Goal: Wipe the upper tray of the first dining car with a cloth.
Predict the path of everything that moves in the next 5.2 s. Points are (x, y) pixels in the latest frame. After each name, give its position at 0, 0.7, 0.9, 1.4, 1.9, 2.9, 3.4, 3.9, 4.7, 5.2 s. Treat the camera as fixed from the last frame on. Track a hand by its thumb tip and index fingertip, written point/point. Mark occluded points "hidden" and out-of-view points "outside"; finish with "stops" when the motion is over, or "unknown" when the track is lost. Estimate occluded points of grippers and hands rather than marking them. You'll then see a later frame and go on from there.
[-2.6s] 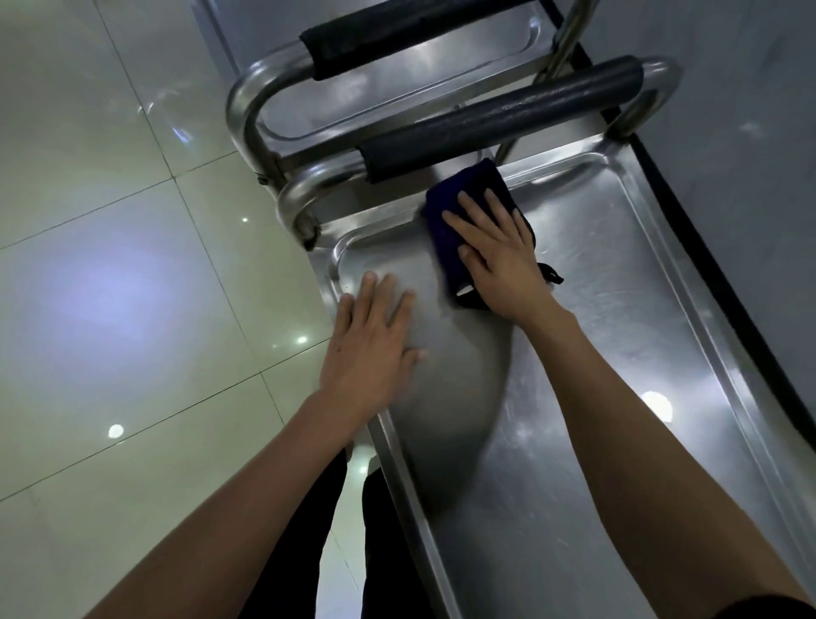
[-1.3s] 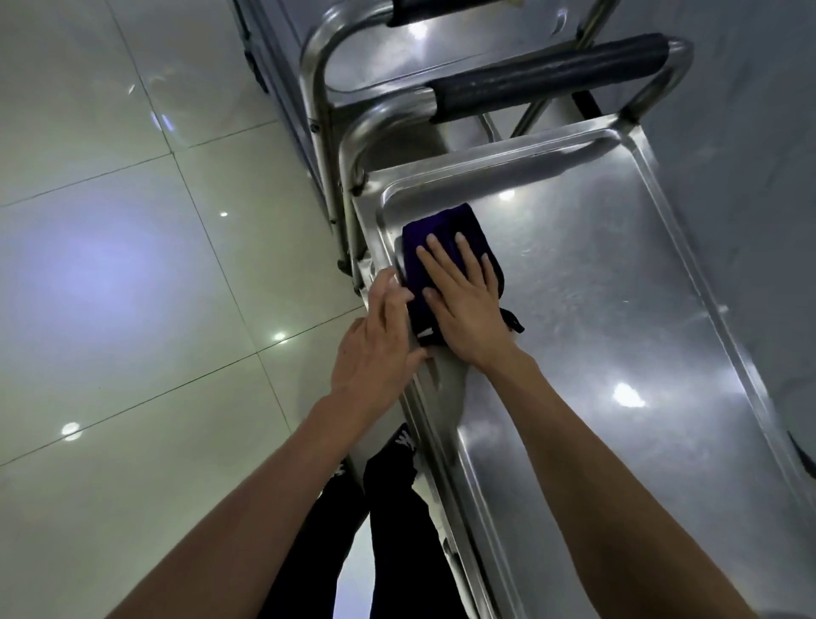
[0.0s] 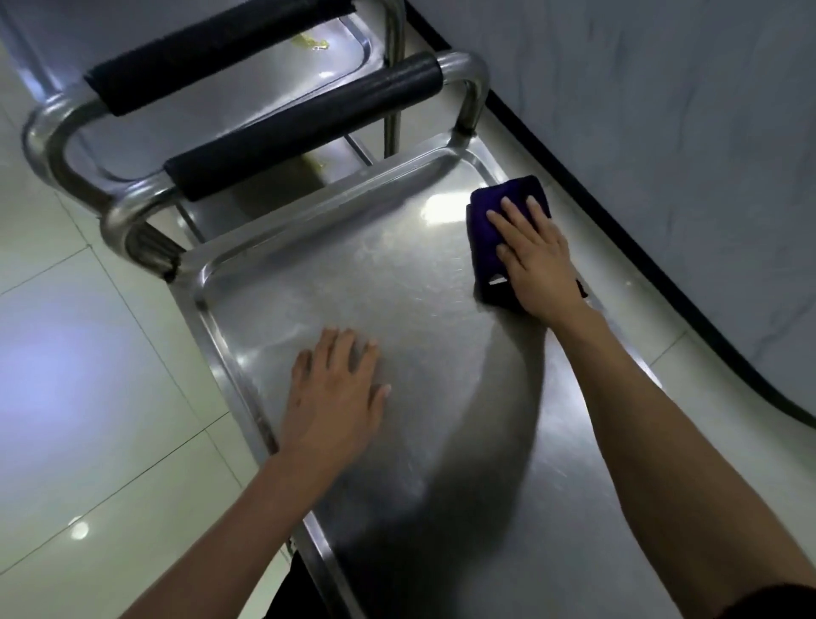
dark purple folded cloth: (513, 241) (386, 396) (348, 443) (330, 497) (485, 363) (503, 481) (418, 587) (608, 489) (523, 593) outside
left hand: (384, 383)/(367, 343) (283, 461)/(294, 421) (249, 458)/(280, 414) (262, 444)/(281, 425) (398, 406)/(394, 399) (458, 395)/(486, 376) (543, 439)/(575, 416) (547, 439)/(576, 414) (542, 447)/(580, 414) (513, 559)/(561, 529)
right hand: (504, 245)/(495, 213) (363, 417)/(357, 369) (321, 468)/(319, 418) (318, 522)/(304, 474) (481, 377)/(469, 338) (463, 465)/(515, 455) (374, 562)/(432, 557) (573, 462)/(621, 450) (484, 566)/(542, 555) outside

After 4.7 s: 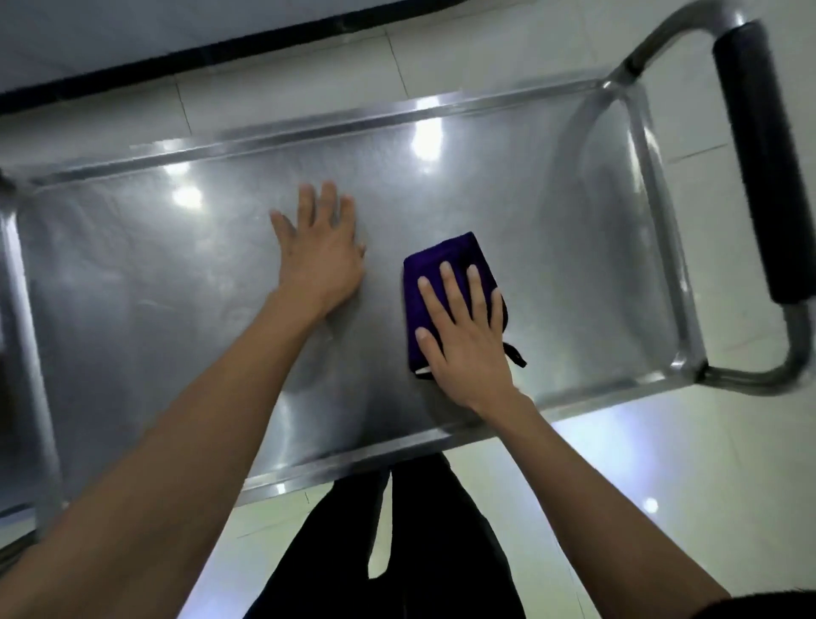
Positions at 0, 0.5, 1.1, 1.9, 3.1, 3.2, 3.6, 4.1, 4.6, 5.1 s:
dark purple folded cloth: (451, 304) (484, 407) (491, 275) (498, 234) (554, 296) (544, 253) (510, 126) (583, 323) (597, 394) (606, 363)
left hand: (360, 239)/(345, 193) (431, 301)/(426, 252) (432, 299)/(419, 245) (433, 288)/(422, 235) (474, 312)/(469, 256) (475, 309)/(470, 252) (476, 296)/(470, 244) (477, 305)/(469, 252) (507, 325)/(510, 281) (536, 274)/(533, 258)
right hand: (426, 326)/(433, 277) (459, 429)/(469, 383) (467, 289)/(473, 244) (477, 258)/(479, 206) (533, 308)/(539, 263) (527, 264)/(532, 220) (493, 135)/(492, 86) (566, 340)/(571, 294) (577, 413)/(586, 363) (575, 357)/(587, 314)

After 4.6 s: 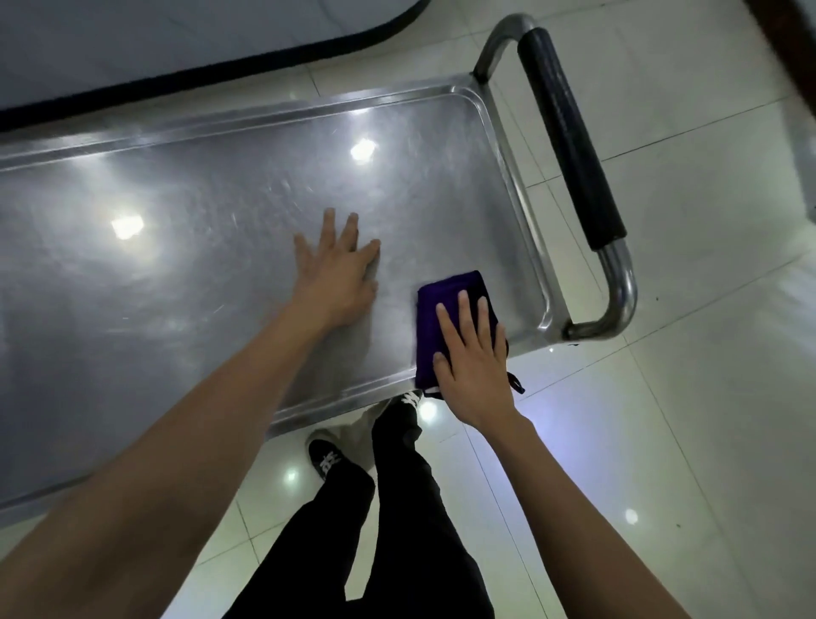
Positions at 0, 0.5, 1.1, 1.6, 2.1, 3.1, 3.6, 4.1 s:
dark purple folded cloth: (458, 332) (465, 304) (425, 128) (457, 173) (511, 310) (463, 114) (462, 126) (478, 227)
left hand: (372, 276)/(374, 239) (397, 231)/(399, 222) (397, 219)/(399, 198) (406, 219)/(398, 199) (455, 235)/(451, 199) (456, 232)/(436, 191) (453, 229)/(436, 192) (392, 293)/(383, 282)
right hand: (442, 352)/(446, 305) (438, 302)/(446, 263) (397, 121)/(399, 91) (433, 175)/(437, 136) (492, 308)/(502, 275) (442, 103)/(448, 74) (437, 128)/(449, 90) (444, 269)/(450, 223)

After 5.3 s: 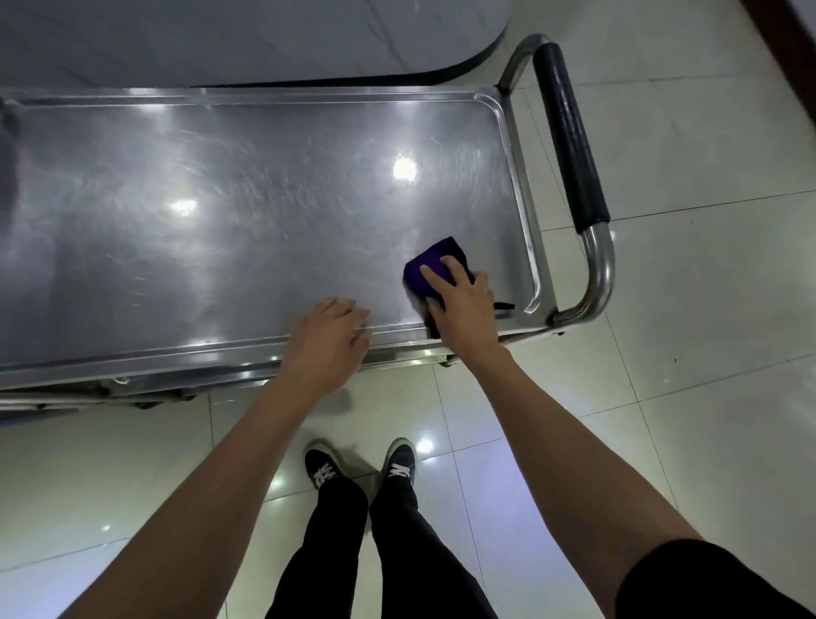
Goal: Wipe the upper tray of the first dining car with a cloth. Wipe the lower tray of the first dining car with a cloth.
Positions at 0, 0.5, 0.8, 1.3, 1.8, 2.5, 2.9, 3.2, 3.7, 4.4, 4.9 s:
dark purple folded cloth: (440, 282) (400, 390) (374, 489) (388, 480) (364, 394) (354, 350) (343, 348) (341, 349) (333, 346) (328, 339) (364, 339)
left hand: (364, 330)/(364, 318) (331, 417)/(324, 383) (279, 514)/(275, 471) (295, 507)/(291, 473) (310, 404)/(308, 379) (313, 359)/(314, 347) (315, 373)/(313, 372) (312, 373)/(311, 372) (298, 368)/(299, 364) (296, 380)/(297, 374) (323, 371)/(323, 365)
right hand: (435, 296)/(427, 270) (393, 402)/(385, 365) (364, 496)/(361, 456) (381, 480)/(382, 445) (358, 394)/(360, 368) (345, 349)/(351, 326) (333, 348)/(338, 326) (335, 352)/(335, 329) (322, 344)/(326, 325) (310, 343)/(307, 320) (349, 342)/(349, 318)

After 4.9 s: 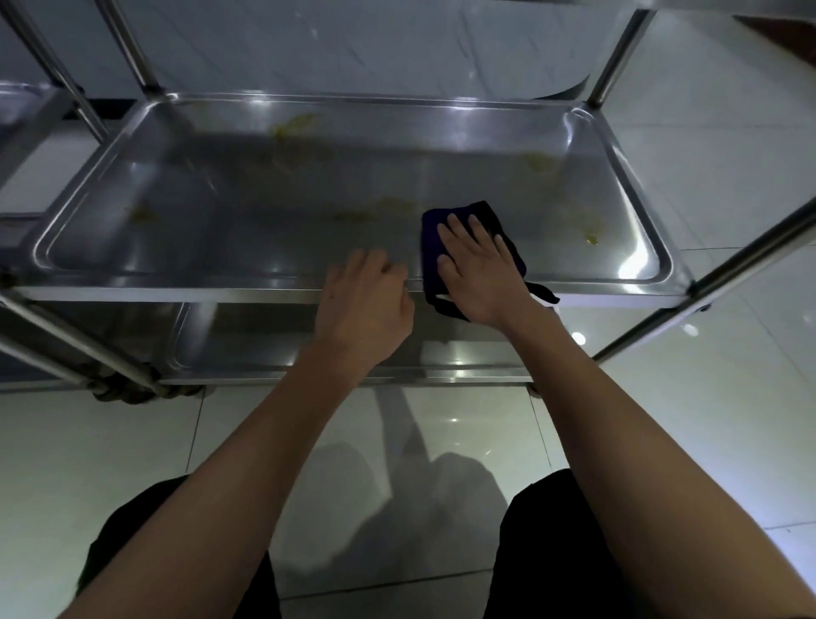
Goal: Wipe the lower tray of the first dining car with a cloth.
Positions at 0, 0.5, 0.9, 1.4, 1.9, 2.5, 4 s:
dark purple folded cloth: (469, 258) (633, 263) (628, 262) (470, 238) (396, 230) (588, 240) (391, 226)
left hand: (397, 287)/(395, 286) (455, 278)/(449, 289) (452, 285)/(449, 291) (347, 284)/(347, 280) (351, 292)/(349, 282) (421, 266)/(421, 267) (320, 284)/(324, 292)
right hand: (445, 255)/(445, 223) (612, 254)/(618, 228) (597, 262)/(606, 230) (436, 247)/(443, 212) (369, 228)/(368, 197) (564, 241)/(569, 218) (364, 220)/(366, 191)

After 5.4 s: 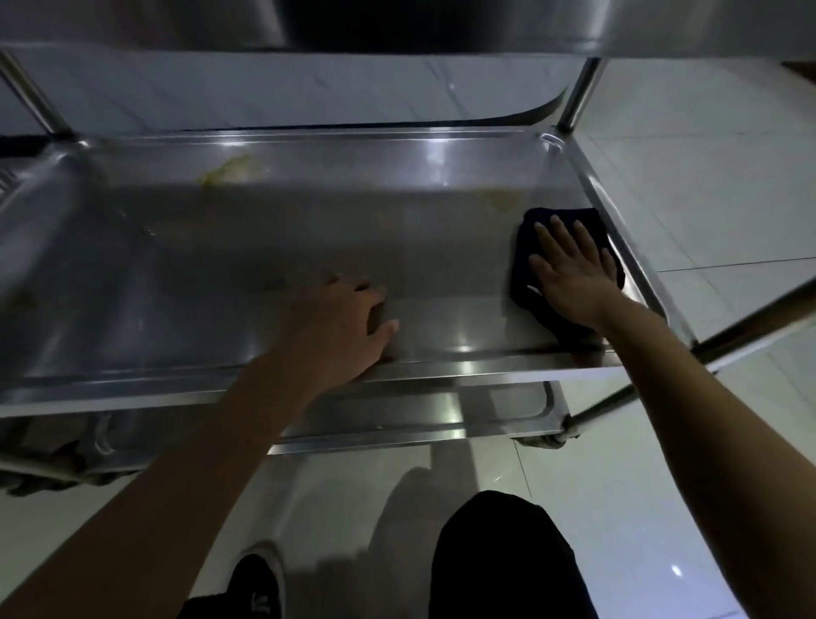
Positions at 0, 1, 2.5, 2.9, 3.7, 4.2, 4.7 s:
dark purple folded cloth: (564, 269) (355, 233) (580, 310) (530, 304) (307, 315) (274, 315) (172, 310)
left hand: (398, 318)/(384, 290) (361, 328)/(328, 297) (425, 323)/(434, 288) (393, 366)/(381, 336) (93, 403)/(92, 367) outside/(17, 357) outside
right hand: (532, 263)/(539, 227) (331, 233)/(328, 203) (552, 308)/(557, 266) (495, 312)/(496, 269) (265, 321)/(280, 273) (240, 320)/(259, 278) (129, 312)/(161, 266)

